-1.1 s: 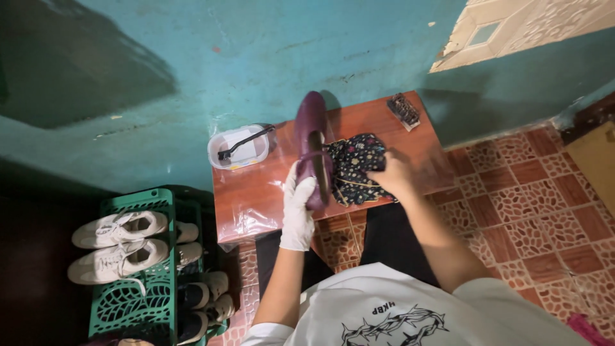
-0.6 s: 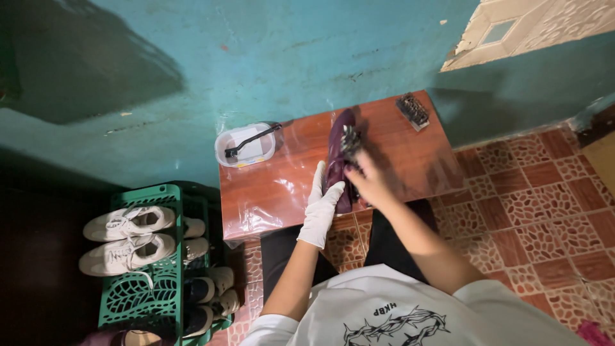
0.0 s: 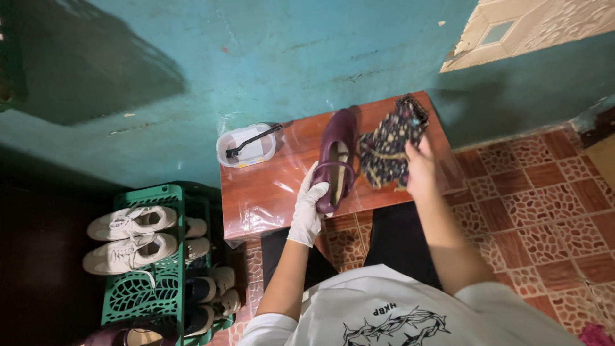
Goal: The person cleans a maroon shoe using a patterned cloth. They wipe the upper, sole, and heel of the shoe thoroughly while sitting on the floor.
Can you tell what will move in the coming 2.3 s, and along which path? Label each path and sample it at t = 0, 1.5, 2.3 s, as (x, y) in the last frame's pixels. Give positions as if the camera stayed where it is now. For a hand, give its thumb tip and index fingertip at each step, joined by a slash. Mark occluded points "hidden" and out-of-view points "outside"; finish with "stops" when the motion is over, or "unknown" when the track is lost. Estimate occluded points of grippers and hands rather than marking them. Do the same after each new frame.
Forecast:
dark floral patterned cloth: (391, 144) (344, 137) (349, 109)
left hand: (325, 183)/(314, 164) (339, 174)/(320, 157) (334, 192)/(325, 166)
right hand: (407, 138)/(416, 127) (362, 163)/(351, 142) (367, 128)/(347, 111)

